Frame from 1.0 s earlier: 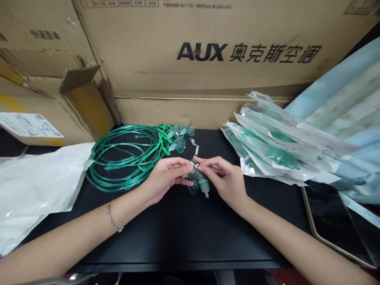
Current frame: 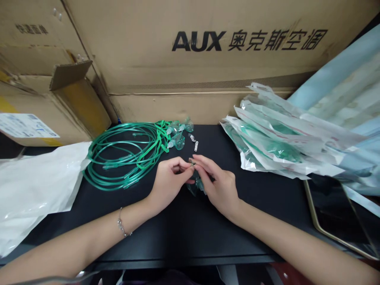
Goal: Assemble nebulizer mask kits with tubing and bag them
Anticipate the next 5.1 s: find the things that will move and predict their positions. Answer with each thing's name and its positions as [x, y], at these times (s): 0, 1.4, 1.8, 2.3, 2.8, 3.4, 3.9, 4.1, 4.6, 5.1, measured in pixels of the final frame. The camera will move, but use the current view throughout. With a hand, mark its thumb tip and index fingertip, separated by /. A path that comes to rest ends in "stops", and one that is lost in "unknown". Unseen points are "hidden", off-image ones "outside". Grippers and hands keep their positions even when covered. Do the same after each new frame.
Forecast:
clear green nebulizer mask: [196, 180] [202, 175] [203, 184] [211, 186] [217, 194] [216, 193] [213, 199] [213, 201] [212, 202] [214, 205]
small metal nose clip: hidden [199, 169] [198, 170] [202, 177] [208, 184] [208, 183] [208, 187] [209, 190] [210, 191] [211, 193]
left hand: [197, 167]/[193, 172] [198, 172]/[195, 173] [199, 172]/[194, 175] [203, 177]/[200, 179] [209, 185]/[207, 190] [207, 184]/[204, 187] [208, 188]/[204, 188] [209, 189]/[204, 190] [209, 192]/[203, 191] [211, 195]/[205, 194]
right hand: [198, 168]/[189, 155] [198, 165]/[188, 158] [201, 169]/[188, 164] [205, 174]/[189, 162] [215, 177]/[209, 175] [211, 184]/[206, 173] [212, 183]/[207, 181] [212, 185]/[207, 182] [211, 185]/[209, 182] [214, 188]/[201, 182]

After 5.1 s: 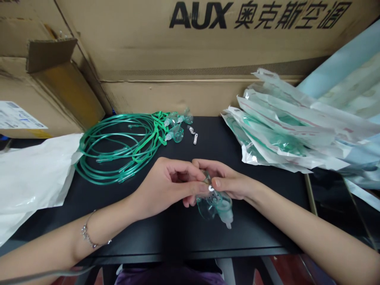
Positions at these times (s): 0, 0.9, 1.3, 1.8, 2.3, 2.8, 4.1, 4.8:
clear green nebulizer mask: [214, 201] [214, 184] [213, 186] [212, 190] [212, 185] [214, 187] [209, 184] [202, 182]
small metal nose clip: [211, 188] [202, 179] [203, 176] [201, 179] [202, 174] [201, 178] [199, 173] [197, 174]
left hand: [211, 190]/[204, 189] [207, 180]/[203, 181] [204, 178]/[200, 180] [204, 183]/[201, 184] [202, 178]/[198, 180] [201, 180]/[203, 182] [201, 176]/[199, 174] [198, 173]/[192, 163]
right hand: [215, 184]/[201, 177] [200, 175]/[209, 168] [204, 174]/[207, 177] [200, 180]/[209, 183] [204, 171]/[215, 179] [202, 178]/[217, 183] [199, 174]/[213, 182] [198, 177]/[199, 183]

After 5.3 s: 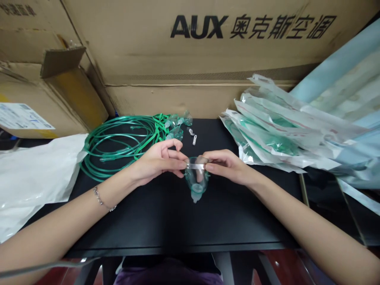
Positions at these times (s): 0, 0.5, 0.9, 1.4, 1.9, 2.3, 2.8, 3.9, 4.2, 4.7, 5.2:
clear green nebulizer mask: [197, 177] [199, 187] [195, 166] [191, 164] [189, 166] [190, 169] [190, 170] [191, 168] [191, 168] [191, 171] [193, 174]
small metal nose clip: [197, 166] [197, 173] [195, 156] [190, 159] [194, 160] hidden hidden hidden hidden hidden hidden
left hand: [190, 168]/[180, 154] [192, 174]/[185, 162] [192, 156]/[191, 147] [194, 165]/[191, 150] [197, 168]/[196, 153] [194, 159]/[192, 149] [194, 159]/[190, 151] [192, 158]/[187, 154] [193, 157]/[185, 152] [195, 162]/[187, 155] [191, 165]/[193, 154]
right hand: [200, 171]/[199, 180] [204, 176]/[200, 180] [198, 161]/[195, 165] [196, 165]/[186, 168] [196, 166]/[188, 170] [193, 165]/[190, 161] [191, 164]/[196, 160] [193, 160]/[190, 166] [193, 161]/[188, 165] [190, 166]/[186, 168] [193, 169]/[193, 174]

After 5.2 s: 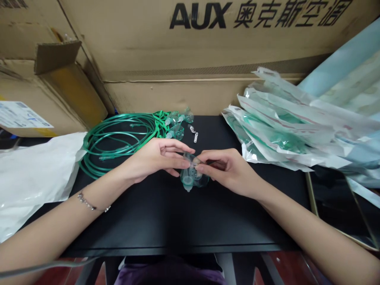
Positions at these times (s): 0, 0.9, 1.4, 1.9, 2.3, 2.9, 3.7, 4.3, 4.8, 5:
clear green nebulizer mask: [194, 173] [198, 166] [198, 170] [194, 172] [193, 174] [192, 171] [198, 173] [200, 176] [204, 171] [201, 169]
small metal nose clip: hidden [195, 158] [196, 161] [195, 164] [194, 166] [195, 165] [195, 164] [196, 167] [199, 161] [197, 159]
left hand: [192, 164]/[194, 153] [196, 162]/[191, 162] [197, 164]/[193, 164] [198, 169]/[190, 170] [196, 167]/[189, 171] [193, 164]/[192, 168] [197, 172]/[198, 168] [197, 173]/[197, 171] [198, 169]/[195, 157] [194, 162]/[189, 154]
right hand: [194, 168]/[193, 173] [199, 160]/[199, 164] [198, 163]/[198, 169] [196, 167]/[194, 173] [195, 170]/[196, 175] [194, 167]/[193, 172] [198, 163]/[199, 170] [196, 165]/[198, 173] [200, 157]/[203, 167] [201, 157]/[204, 166]

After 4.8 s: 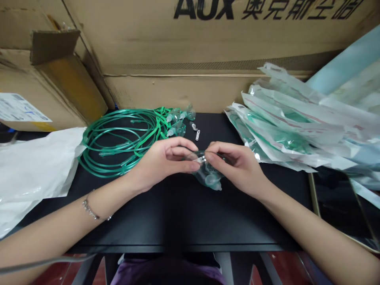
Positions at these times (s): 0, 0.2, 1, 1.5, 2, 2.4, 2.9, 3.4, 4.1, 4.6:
clear green nebulizer mask: [207, 170] [204, 167] [197, 170] [194, 170] [197, 171] [199, 170] [204, 174] [205, 176] [204, 177] [201, 162]
small metal nose clip: [202, 160] [201, 158] [196, 162] [198, 163] [199, 163] [200, 163] [201, 166] [203, 167] [203, 169] [199, 165]
left hand: [201, 167]/[198, 155] [197, 160]/[191, 152] [196, 164]/[174, 155] [194, 165]/[173, 161] [198, 167]/[179, 159] [196, 163]/[181, 153] [195, 167]/[187, 155] [198, 170]/[197, 172] [198, 182]/[201, 177] [198, 155]/[199, 150]
right hand: [204, 156]/[206, 166] [205, 156]/[207, 165] [197, 164]/[196, 170] [198, 168]/[198, 172] [202, 169]/[200, 174] [201, 165]/[200, 168] [205, 164]/[204, 170] [207, 166]/[204, 170] [207, 164]/[202, 170] [198, 155]/[193, 141]

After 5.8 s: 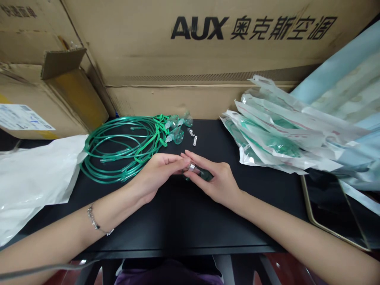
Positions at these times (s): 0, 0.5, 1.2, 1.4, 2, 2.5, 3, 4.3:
clear green nebulizer mask: [197, 172] [197, 167] [198, 186] [198, 185] [200, 181] [199, 152] [198, 163] [189, 157]
small metal nose clip: [192, 166] [188, 157] [195, 175] [195, 174] [195, 169] [199, 146] [195, 156] hidden
left hand: [193, 159]/[199, 166] [189, 152]/[190, 160] [193, 179]/[194, 175] [194, 179]/[195, 176] [195, 178]/[195, 176] [196, 169]/[190, 143] [200, 174]/[198, 160] [168, 180]/[176, 165]
right hand: [187, 174]/[182, 150] [197, 159]/[189, 156] [193, 177]/[193, 177] [195, 176]/[195, 175] [194, 174]/[196, 174] [202, 154]/[201, 151] [195, 150]/[196, 160] [208, 178]/[201, 162]

